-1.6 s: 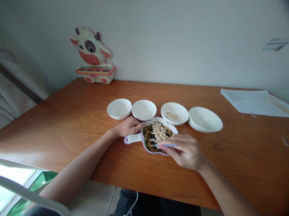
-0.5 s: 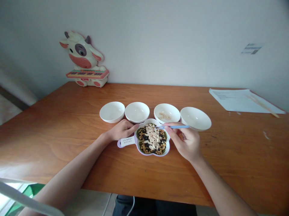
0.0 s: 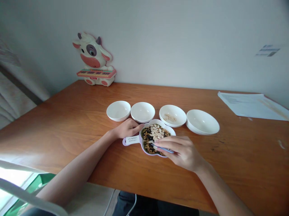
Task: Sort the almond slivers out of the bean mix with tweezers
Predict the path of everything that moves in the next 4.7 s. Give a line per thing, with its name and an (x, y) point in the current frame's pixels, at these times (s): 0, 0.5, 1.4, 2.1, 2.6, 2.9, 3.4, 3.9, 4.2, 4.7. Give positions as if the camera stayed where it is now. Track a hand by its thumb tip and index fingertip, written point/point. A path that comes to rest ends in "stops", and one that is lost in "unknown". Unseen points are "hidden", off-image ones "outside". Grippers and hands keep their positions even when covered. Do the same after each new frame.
light blue tweezers: (163, 148) (161, 145) (199, 117) (173, 132) (167, 138) (163, 139) (188, 121) (190, 120) (176, 128) (174, 129)
right hand: (160, 149)/(156, 145) (159, 146)/(155, 143) (195, 117)/(192, 114) (168, 134)/(165, 134) (162, 138)/(157, 134) (160, 140)/(154, 136) (183, 122)/(181, 118) (185, 119)/(183, 116) (171, 130)/(169, 128) (171, 130)/(169, 130)

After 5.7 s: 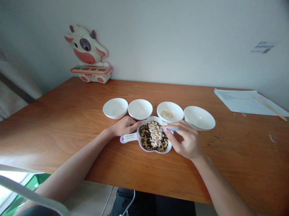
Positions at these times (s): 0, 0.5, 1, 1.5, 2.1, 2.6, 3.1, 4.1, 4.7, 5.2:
light blue tweezers: (169, 130) (171, 128) (171, 131) (171, 132) (181, 120) (187, 116) (172, 122) (176, 120) (184, 117) (169, 124)
right hand: (167, 131)/(163, 130) (169, 129)/(166, 129) (170, 133)/(166, 132) (169, 134)/(164, 131) (179, 121)/(174, 118) (184, 117)/(181, 112) (169, 124)/(167, 121) (172, 122)/(170, 120) (181, 117)/(178, 115) (167, 126)/(163, 122)

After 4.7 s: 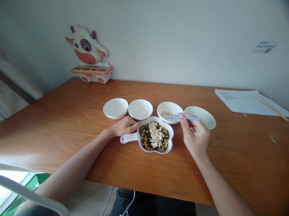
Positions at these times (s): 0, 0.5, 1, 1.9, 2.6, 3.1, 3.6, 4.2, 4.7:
light blue tweezers: (184, 117) (169, 124) (164, 128) (184, 118) (179, 120) (172, 124) (167, 125) (163, 128) (162, 127)
right hand: (181, 118)/(179, 115) (167, 126)/(164, 123) (161, 130)/(157, 125) (181, 118)/(179, 115) (175, 122)/(173, 117) (168, 125)/(164, 122) (165, 128)/(161, 123) (160, 130)/(156, 125) (160, 130)/(155, 125)

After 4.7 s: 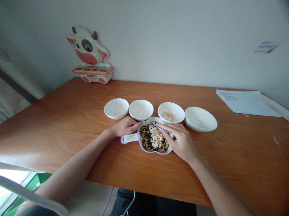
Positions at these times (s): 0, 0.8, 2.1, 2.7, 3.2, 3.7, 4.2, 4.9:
light blue tweezers: (163, 128) (162, 131) (162, 130) (164, 127) (164, 126) (168, 125) stops
right hand: (161, 131)/(156, 126) (161, 132)/(155, 126) (161, 132)/(155, 126) (163, 129)/(158, 125) (163, 128)/(158, 124) (166, 126)/(161, 122) (164, 129)/(157, 124) (165, 128)/(161, 124)

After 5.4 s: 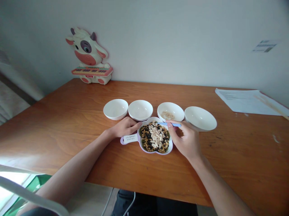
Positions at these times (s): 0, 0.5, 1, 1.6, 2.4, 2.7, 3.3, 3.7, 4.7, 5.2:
light blue tweezers: (170, 124) (169, 125) (169, 123) (171, 122) (171, 123) (166, 127) (166, 127) (167, 125) (165, 126) (165, 128)
right hand: (170, 125)/(167, 123) (169, 125)/(167, 123) (169, 125)/(166, 122) (172, 124)/(169, 120) (170, 125)/(166, 121) (167, 129)/(161, 126) (166, 128)/(161, 126) (168, 127)/(164, 125) (167, 128)/(162, 125) (165, 130)/(159, 126)

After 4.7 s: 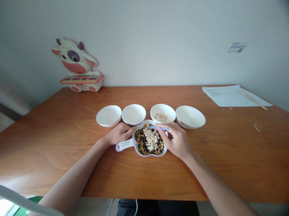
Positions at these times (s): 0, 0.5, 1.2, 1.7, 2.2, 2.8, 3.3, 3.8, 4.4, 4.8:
light blue tweezers: (158, 128) (158, 130) (159, 132) (161, 131) (159, 127) (158, 127) (171, 119) (175, 117) (161, 128) (159, 127)
right hand: (160, 130)/(155, 128) (158, 132)/(152, 129) (156, 133)/(150, 128) (157, 130)/(151, 127) (160, 128)/(155, 125) (158, 128)/(153, 126) (171, 121)/(168, 116) (174, 120)/(172, 113) (159, 129)/(153, 126) (158, 128)/(153, 126)

